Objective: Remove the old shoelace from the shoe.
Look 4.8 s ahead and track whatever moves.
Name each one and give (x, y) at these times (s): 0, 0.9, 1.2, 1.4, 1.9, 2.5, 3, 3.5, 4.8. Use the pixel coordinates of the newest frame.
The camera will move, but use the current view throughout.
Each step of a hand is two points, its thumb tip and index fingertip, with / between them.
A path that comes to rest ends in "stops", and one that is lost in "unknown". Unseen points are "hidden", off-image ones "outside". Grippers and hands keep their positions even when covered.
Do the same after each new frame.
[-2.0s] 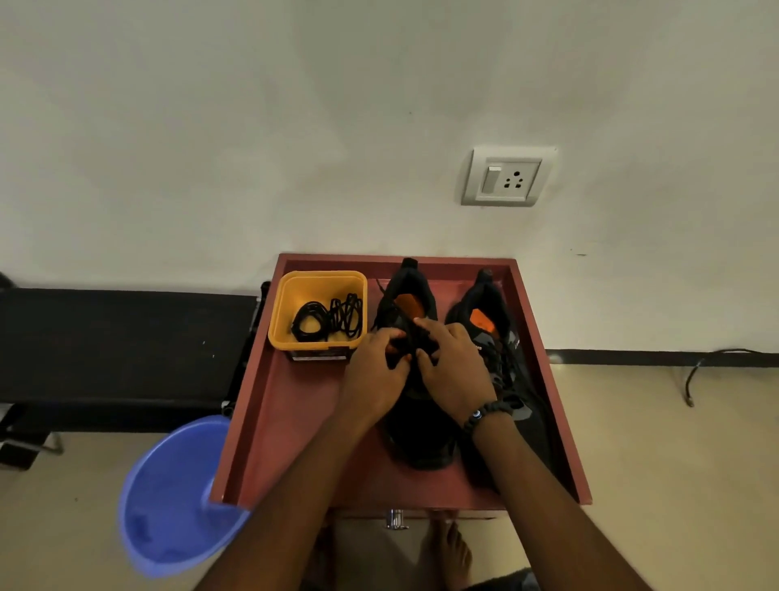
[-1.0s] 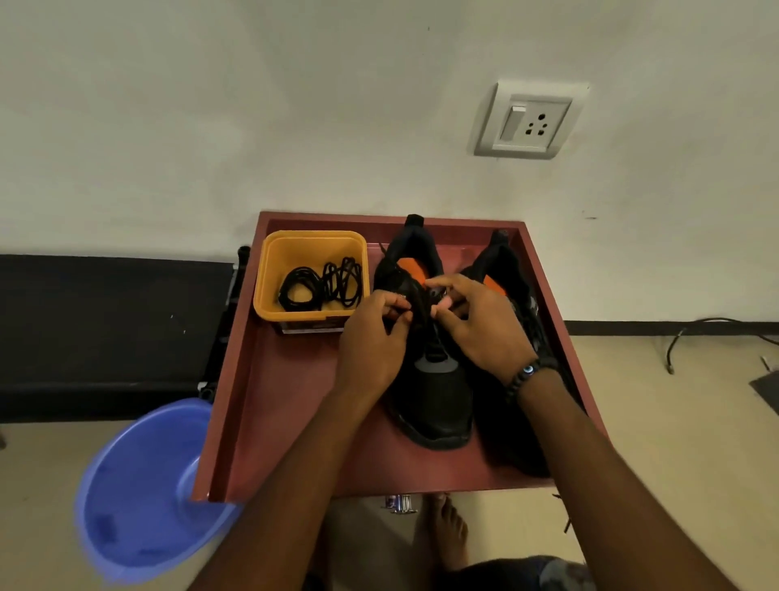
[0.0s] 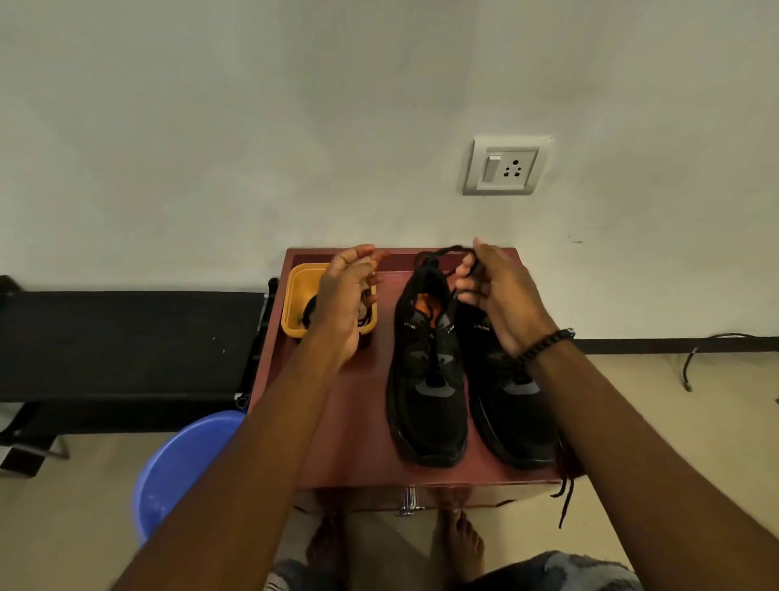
black shoelace: (441, 292) (443, 315) (434, 304) (396, 301) (435, 330) (437, 327) (491, 224) (433, 328) (478, 227)
left hand: (372, 262)/(375, 248) (434, 318)/(426, 326) (405, 269)/(407, 272) (342, 259)/(352, 261) (438, 346)/(421, 314) (433, 340)/(408, 303) (436, 343)/(395, 309) (429, 351)/(409, 335) (429, 353)/(409, 321)
right hand: (475, 241)/(463, 262) (451, 315)/(453, 286) (442, 333)/(432, 318) (439, 336)/(430, 319) (437, 337)/(432, 324) (430, 323)/(458, 337) (574, 51)/(567, 96) (445, 309)/(450, 288) (484, 145)/(483, 171)

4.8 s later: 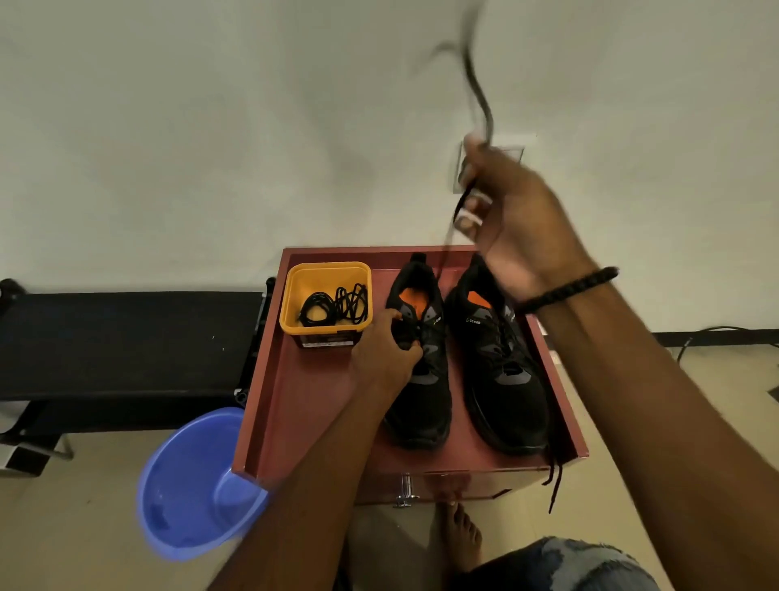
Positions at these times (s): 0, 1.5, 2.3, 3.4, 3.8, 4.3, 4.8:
black sneaker with orange insole: (419, 353) (424, 357) (461, 266) (489, 356) (463, 378) stops
black sneaker with orange insole: (497, 357) (491, 359) (419, 317) (416, 357) stops
black shoelace: (458, 219) (433, 347) (471, 267) (486, 328) (469, 346) (472, 343) (464, 344)
left hand: (421, 346)/(402, 315) (421, 342)/(414, 314) (435, 313)/(439, 299) (503, 361)/(478, 324) (463, 364)/(460, 330) (460, 354)/(462, 326) (453, 358)/(452, 327)
right hand: (461, 143)/(461, 167) (445, 361)/(435, 314) (470, 303)/(469, 302) (504, 343)/(500, 328) (467, 361)/(478, 355) (473, 341)/(476, 356) (469, 344)/(466, 352)

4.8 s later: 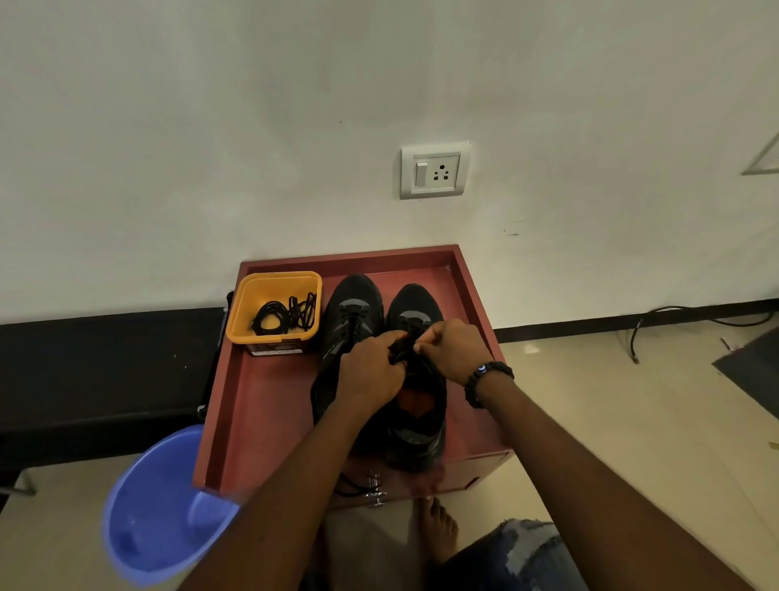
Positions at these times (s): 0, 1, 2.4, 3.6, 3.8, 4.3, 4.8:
black sneaker with orange insole: (416, 378) (414, 381) (416, 376) (418, 370) (424, 363) (433, 365) (433, 362)
black shoelace: (415, 342) (425, 336) (431, 340) (435, 337) (438, 338) (434, 329) (447, 323)
left hand: (404, 357)/(403, 328) (406, 362)/(402, 340) (396, 357)/(386, 343) (412, 344)/(397, 359) (403, 344)/(394, 362) (416, 295)/(410, 319) (425, 344)/(435, 330)
right hand: (419, 343)/(417, 350) (435, 341)/(428, 325) (458, 343)/(456, 339) (469, 330)/(463, 334) (473, 333)/(467, 336) (473, 326)/(471, 330) (464, 315)/(463, 317)

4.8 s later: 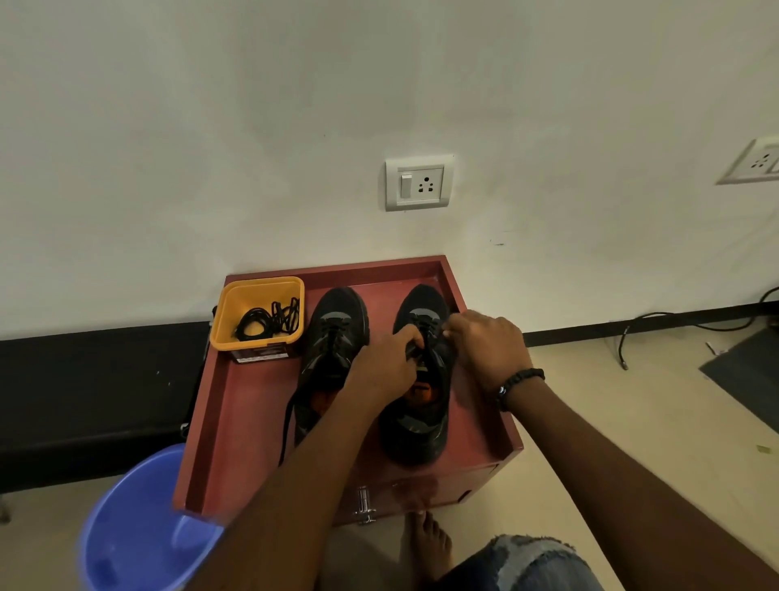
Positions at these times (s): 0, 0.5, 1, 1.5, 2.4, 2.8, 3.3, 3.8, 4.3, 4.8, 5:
black sneaker with orange insole: (419, 374) (406, 383) (401, 382) (403, 382) (397, 384) (399, 383) (402, 383) (404, 382) (404, 380) (407, 394) (395, 397)
black shoelace: (433, 334) (408, 349) (437, 339) (442, 330) (407, 349) (407, 346) (402, 348) (413, 318) (421, 337) (393, 349) (396, 357)
left hand: (412, 355)/(422, 341) (407, 369)/(405, 355) (406, 360)/(405, 359) (403, 358)/(404, 358) (399, 372)/(386, 358) (395, 369)/(389, 352) (389, 367)/(390, 349) (394, 366)/(391, 343) (402, 347)/(400, 353) (396, 344)/(409, 353) (394, 360)/(395, 363)
right hand: (450, 325)/(449, 327) (421, 355)/(411, 347) (455, 332)/(447, 301) (455, 299)/(448, 301) (407, 364)/(404, 339) (408, 358)/(406, 347) (397, 354)/(401, 350) (417, 289)/(416, 294) (422, 326)/(441, 345) (396, 351)/(390, 346) (399, 361)/(393, 356)

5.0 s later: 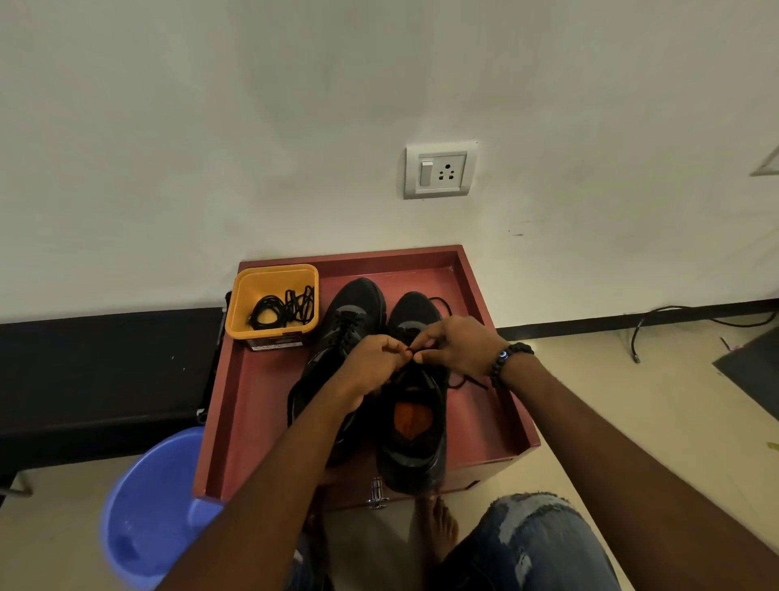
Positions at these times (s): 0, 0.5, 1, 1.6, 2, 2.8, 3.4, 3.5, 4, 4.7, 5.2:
black sneaker with orange insole: (414, 392) (416, 391) (434, 382) (421, 377) (419, 376) (421, 377) (420, 377) (421, 377) (420, 379) stops
black shoelace: (414, 351) (411, 351) (427, 351) (417, 344) (448, 322) (430, 331) (444, 313) (423, 331) (445, 308) (428, 335) (420, 329)
left hand: (411, 354)/(412, 357) (417, 371)/(401, 353) (425, 382)/(409, 342) (410, 364)/(403, 331) (404, 364)/(398, 333) (407, 365)/(395, 345) (408, 366)/(395, 344) (408, 366)/(397, 349) (408, 367)/(395, 343) (417, 363)/(411, 328) (416, 347)/(418, 332)
right hand: (417, 355)/(411, 350) (411, 346)/(417, 349) (419, 342)/(427, 348) (413, 345)/(407, 340) (445, 290)/(445, 289) (426, 320)/(413, 297) (439, 289)/(427, 271) (421, 326)/(399, 306) (442, 233)/(439, 216) (429, 334)/(425, 319) (432, 309)/(418, 297)

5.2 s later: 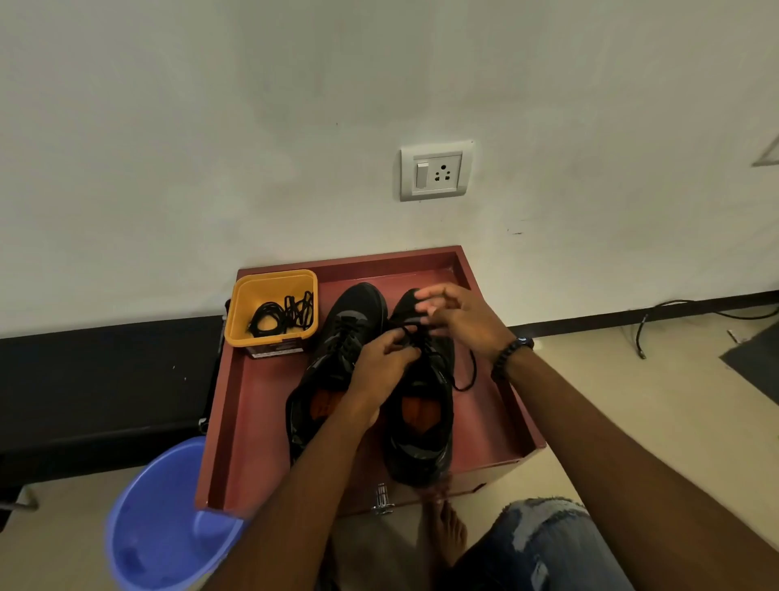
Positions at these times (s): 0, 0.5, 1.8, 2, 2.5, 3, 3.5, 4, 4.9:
black sneaker with orange insole: (420, 388) (419, 386) (421, 384) (418, 386) (420, 390) (436, 381) (435, 387) (430, 393) (428, 396)
black shoelace: (420, 331) (404, 350) (437, 330) (431, 345) (444, 337) (452, 313) (444, 330) (438, 346) (429, 351)
left hand: (417, 350)/(418, 335) (318, 331)/(323, 331) (411, 376)/(405, 349) (409, 378)/(399, 358) (410, 380)/(400, 359) (421, 378)/(415, 347) (429, 377)/(415, 349) (424, 380)/(412, 357) (416, 382)/(403, 356)
right hand: (432, 311)/(417, 300) (427, 350)/(429, 350) (433, 317)/(445, 337) (424, 347)/(432, 355) (439, 329)/(457, 353) (479, 278)/(482, 296) (439, 316)/(457, 337) (428, 348)/(450, 370) (425, 354)/(425, 354)

